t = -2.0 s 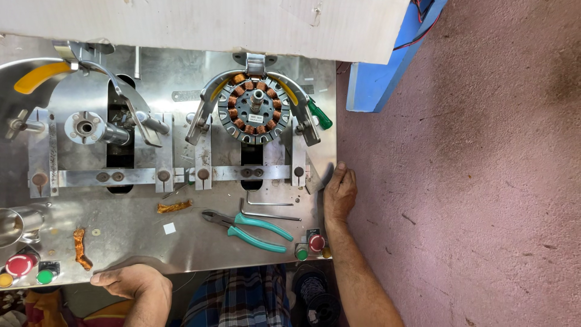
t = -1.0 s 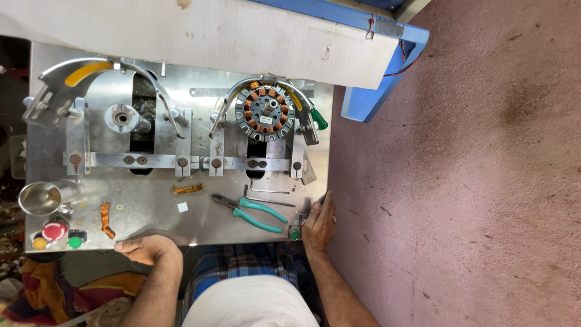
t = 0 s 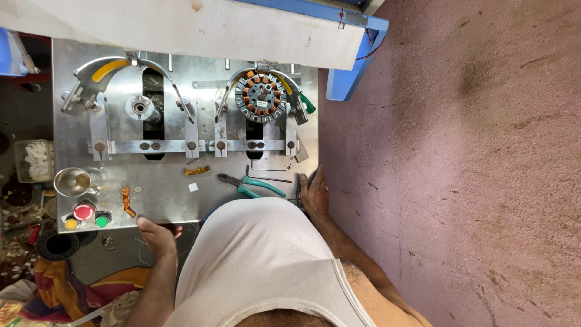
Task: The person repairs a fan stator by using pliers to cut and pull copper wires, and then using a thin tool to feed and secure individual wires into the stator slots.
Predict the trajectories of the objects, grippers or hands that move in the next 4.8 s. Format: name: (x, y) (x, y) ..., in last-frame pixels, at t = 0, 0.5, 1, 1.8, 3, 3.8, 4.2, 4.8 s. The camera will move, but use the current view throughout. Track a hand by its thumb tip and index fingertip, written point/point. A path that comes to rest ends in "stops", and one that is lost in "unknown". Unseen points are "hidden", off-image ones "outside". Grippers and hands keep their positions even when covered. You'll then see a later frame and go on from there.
left hand: (139, 218)/(154, 217) (139, 222)/(160, 245) (170, 223)/(164, 246) (232, 165)/(226, 154) (243, 156)/(229, 136) (250, 149)/(228, 125) stops
right hand: (302, 176)/(322, 166) (301, 175)/(322, 168) (302, 173)/(319, 166) (304, 161)/(312, 149) (285, 33)/outside (286, 32)/outside stops

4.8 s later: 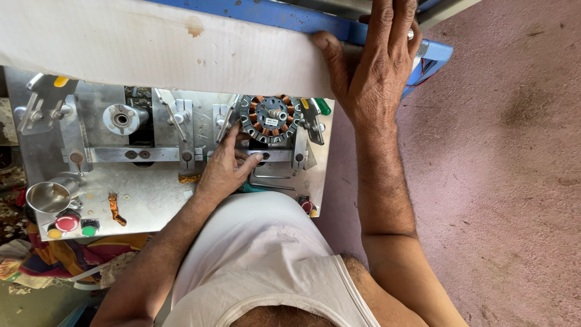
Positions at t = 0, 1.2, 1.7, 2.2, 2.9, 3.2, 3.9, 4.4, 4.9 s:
fan stator with copper coils: (271, 117) (259, 123) (264, 124) stops
left hand: (260, 157)/(236, 119) (248, 114)/(260, 109) (255, 115)/(265, 113) (253, 117)/(261, 109) (233, 207)/(239, 190) (235, 214)/(239, 198) (230, 215)/(235, 201) (220, 215)/(224, 201) (213, 198)/(217, 185)
right hand: (316, 39)/outside (264, 118)/(279, 110) (253, 122)/(277, 115) (255, 126)/(276, 111) (304, 223)/(303, 202) (295, 210)/(309, 200) (305, 220)/(313, 210) (302, 201)/(308, 195) (290, 168)/(294, 160)

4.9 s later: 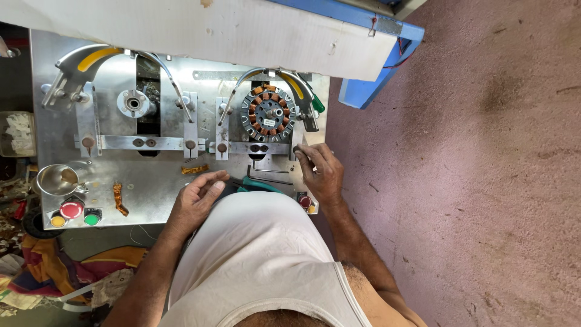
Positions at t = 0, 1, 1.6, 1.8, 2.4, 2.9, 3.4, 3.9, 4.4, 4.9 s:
left hand: (222, 184)/(224, 174) (230, 155)/(229, 145) (232, 155)/(231, 144) (234, 162)/(232, 148) (229, 203)/(230, 188) (232, 208)/(232, 194) (231, 208)/(231, 194) stops
right hand: (296, 155)/(299, 147) (287, 103)/(289, 94) (291, 113)/(293, 105) (294, 134)/(296, 125) (309, 201)/(311, 184) (305, 204)/(309, 187) (304, 203)/(311, 187) (309, 212)/(317, 191) (306, 208)/(313, 191) (306, 210)/(313, 194)

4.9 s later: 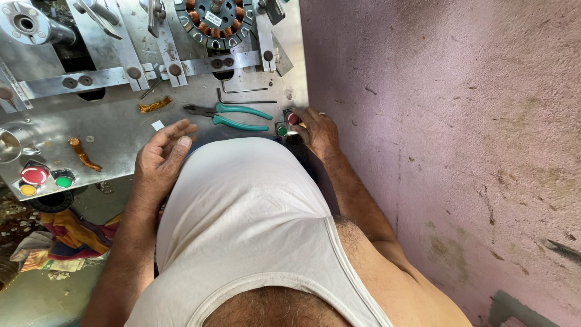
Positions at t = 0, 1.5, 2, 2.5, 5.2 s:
left hand: (188, 139)/(185, 124) (184, 132)/(183, 113) (175, 112)/(175, 95) (166, 107)/(165, 91) (227, 179)/(222, 164)
right hand: (291, 131)/(295, 110) (250, 104)/(249, 95) outside outside outside

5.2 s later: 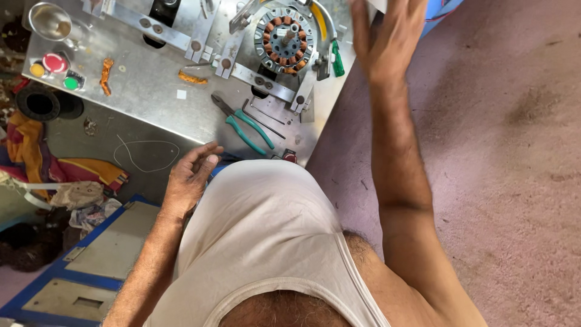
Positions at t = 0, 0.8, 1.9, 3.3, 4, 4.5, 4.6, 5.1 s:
teal-handled cutting pliers: (240, 122) (240, 122) (307, 113) (321, 106) (319, 114) stops
fan stator with copper coils: (283, 41) (283, 41) (286, 42) (300, 47) stops
small tuft of copper wire: (290, 71) (290, 71) (291, 70) (299, 76) (303, 74) stops
left hand: (216, 158)/(216, 144) (231, 164)/(230, 152) (281, 76)/(287, 70) (292, 82)/(297, 75) (293, 78)/(301, 74) (295, 68)/(301, 72) (295, 69)/(302, 71) (292, 85)/(300, 75)
right hand: (340, 23)/(372, 13) (255, 154)/(259, 137) (319, 132)/(305, 125) (335, 118)/(324, 120) (314, 123)/(312, 136) (319, 119)/(316, 128) (317, 118)/(315, 130) (314, 117)/(311, 135)

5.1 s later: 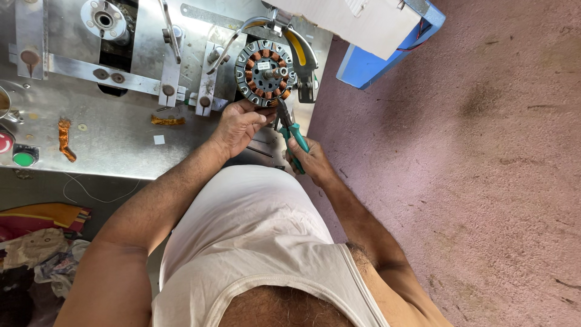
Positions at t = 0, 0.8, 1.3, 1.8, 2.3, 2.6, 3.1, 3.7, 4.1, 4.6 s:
teal-handled cutting pliers: (290, 130) (291, 140) (287, 140) (286, 136) (288, 132) (287, 142) (300, 143) (297, 139) stops
fan stator with copper coils: (265, 73) (259, 74) stops
small tuft of copper wire: (273, 103) (268, 104) (264, 105) (264, 104) (265, 105) (263, 109) (263, 113) (261, 128) (250, 145) (250, 114)
left hand: (263, 115)/(269, 103) (269, 111)/(268, 104) (265, 111)/(266, 107) (264, 109)/(265, 105) (265, 113)/(267, 108) (264, 112)/(266, 108) (265, 111)/(267, 108) (261, 130)/(261, 132) (248, 152)/(258, 138) (265, 115)/(265, 111)
right hand: (290, 140)/(290, 156) (295, 156)/(285, 149) (291, 156)/(284, 151) (293, 151)/(284, 150) (287, 145)/(291, 161) (285, 155)/(291, 169) (301, 158)/(293, 152) (300, 154)/(296, 148) stops

